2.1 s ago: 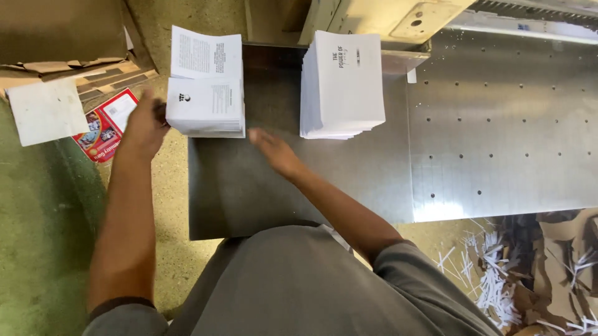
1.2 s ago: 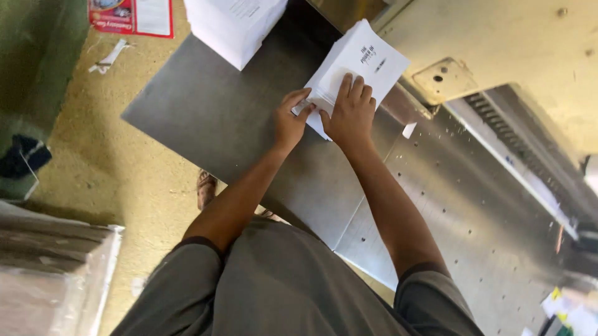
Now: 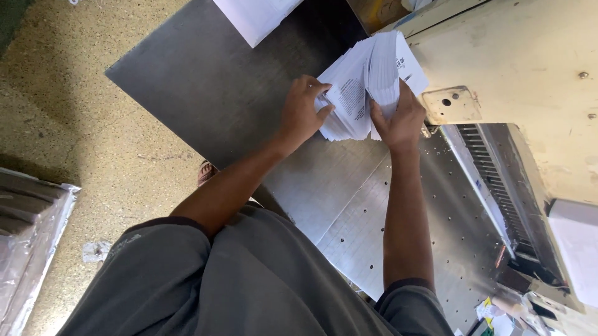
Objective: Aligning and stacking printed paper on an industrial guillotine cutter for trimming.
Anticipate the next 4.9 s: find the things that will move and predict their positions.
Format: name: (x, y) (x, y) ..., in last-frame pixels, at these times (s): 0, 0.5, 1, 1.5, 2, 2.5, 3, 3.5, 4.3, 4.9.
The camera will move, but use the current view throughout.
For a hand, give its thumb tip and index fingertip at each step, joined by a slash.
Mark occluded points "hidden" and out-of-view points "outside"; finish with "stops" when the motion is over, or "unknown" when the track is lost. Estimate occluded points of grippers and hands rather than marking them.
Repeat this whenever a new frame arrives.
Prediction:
left hand: (329, 108)/(329, 90) (344, 103)/(347, 87) (348, 104)/(361, 86) (398, 53)/(371, 87) (326, 102)/(334, 87) (349, 108)/(356, 97) (346, 109)/(361, 100) (329, 107)/(336, 83) (357, 108)/(365, 85) (359, 66)/(355, 77)
right hand: (373, 100)/(393, 78) (375, 103)/(395, 81) (376, 103)/(396, 82) (371, 106)/(398, 89) (363, 105)/(394, 84) (364, 106)/(396, 83) (362, 107)/(402, 82) (372, 100)/(408, 81) (372, 101)/(407, 81) (365, 104)/(403, 81)

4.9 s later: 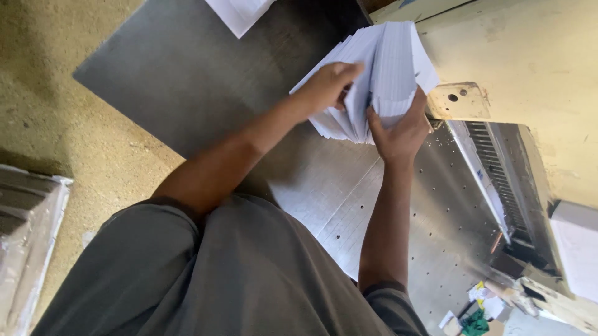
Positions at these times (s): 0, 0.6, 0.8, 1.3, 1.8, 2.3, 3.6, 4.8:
bundle of printed white sheets: (397, 69) (408, 118) (413, 185) (358, 244) (428, 279) (444, 269) (442, 271) (446, 303)
left hand: (363, 66)/(358, 73) (377, 126)/(375, 87) (393, 194)/(387, 155) (341, 253)/(333, 239) (418, 288)/(437, 263) (435, 282)/(446, 255) (428, 275)/(433, 252) (440, 308)/(459, 295)
right hand: (368, 108)/(412, 83) (405, 159)/(410, 141) (408, 210)/(403, 184) (357, 266)/(358, 266) (415, 293)/(437, 284) (439, 276)/(444, 272) (445, 287)/(445, 272) (437, 304)/(445, 291)

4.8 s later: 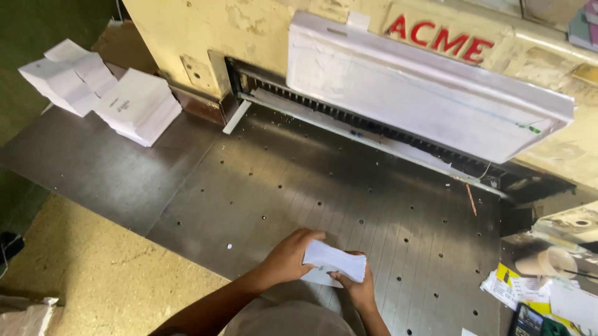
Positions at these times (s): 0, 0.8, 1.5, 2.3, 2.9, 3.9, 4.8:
bundle of printed white sheets: (332, 262) (318, 251) (288, 213) (277, 221) (298, 204) (319, 140) (318, 140)
left hand: (314, 266)/(319, 233) (298, 261)/(290, 247) (275, 230)/(280, 207) (281, 235)/(281, 210) (297, 235)/(288, 239) (309, 139)/(306, 146) (307, 141)/(303, 144)
right hand: (330, 274)/(346, 256) (301, 248)/(298, 244) (298, 233)/(304, 210) (296, 230)/(292, 217) (301, 206)/(305, 214) (330, 147)/(330, 153) (333, 145)/(332, 153)

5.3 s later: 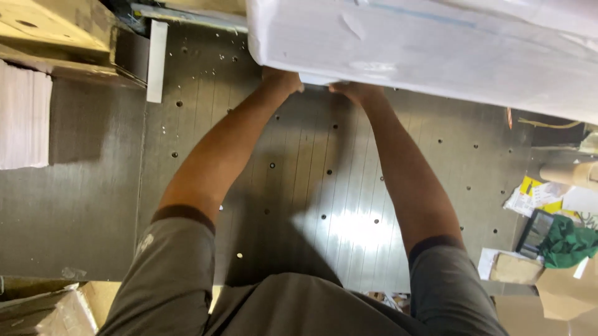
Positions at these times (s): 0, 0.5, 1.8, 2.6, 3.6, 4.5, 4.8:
bundle of printed white sheets: (316, 80) (317, 82) (332, 80) (332, 80) (332, 80) (282, 98) (204, 240)
left hand: (305, 74)/(291, 73) (303, 88)/(288, 75) (204, 279)/(215, 295) (206, 283)/(214, 300) (195, 277)/(147, 308) (198, 276)/(151, 305) (178, 302)/(171, 285)
right hand: (336, 83)/(345, 84) (327, 96)/(345, 88) (481, 284)/(456, 299) (480, 288)/(462, 301) (335, 180)/(336, 164) (309, 103)/(317, 88) (233, 216)/(229, 211)

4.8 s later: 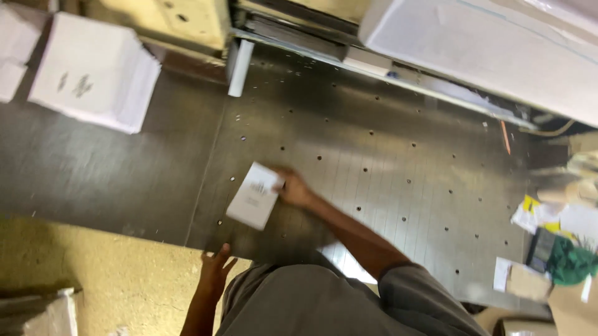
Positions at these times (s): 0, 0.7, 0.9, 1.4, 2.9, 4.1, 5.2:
bundle of printed white sheets: (255, 196) (217, 248) (195, 251) (66, 196) (14, 102) stops
small block of printed pages with logo: (367, 62) (367, 62) (367, 62) (367, 62) (367, 62) hidden (14, 185)
left hand: (227, 246)/(212, 243) (206, 272)/(212, 269) (206, 268)/(193, 264) (51, 210)/(49, 215) outside (206, 190)/(214, 183) (17, 187)/(27, 197)
right hand: (275, 187)/(272, 182) (236, 254)/(234, 235) (205, 237)/(211, 226) (82, 202)/(108, 188) (65, 148)/(81, 145) (376, 73)/(383, 71) (147, 191)/(138, 172)

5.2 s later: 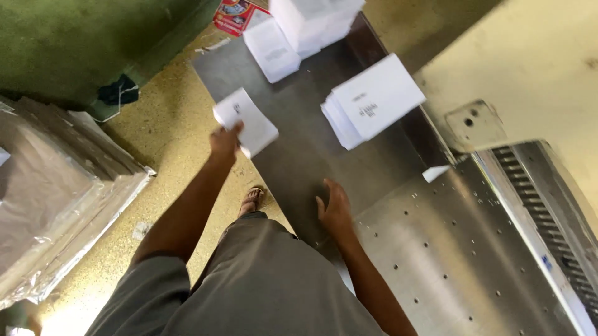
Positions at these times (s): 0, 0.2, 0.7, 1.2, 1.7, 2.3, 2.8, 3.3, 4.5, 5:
tall stack of printed title sheets: (374, 100) (374, 100) (374, 100) (374, 100) (373, 103) (397, 159) (396, 155) (394, 154) (395, 157) (393, 152)
small block of printed pages with logo: (246, 121) (234, 82) (247, 77) (242, 71) stops
left hand: (245, 123)/(239, 130) (232, 79)/(221, 89) (246, 77)/(230, 85) (249, 78)/(235, 62) (334, 67)/(344, 84) (373, 165)/(354, 155) (364, 131)/(377, 123) (367, 121)/(384, 111) (378, 137)/(382, 121) (389, 135)/(383, 129)
right hand: (319, 199)/(325, 182) (301, 191)/(302, 179) (284, 168)/(286, 160) (345, 120)/(357, 111) (383, 90)/(363, 104) (409, 173)/(437, 168) (362, 144)/(401, 127) (385, 139)/(410, 132) (393, 132)/(416, 143) (393, 127)/(417, 142)

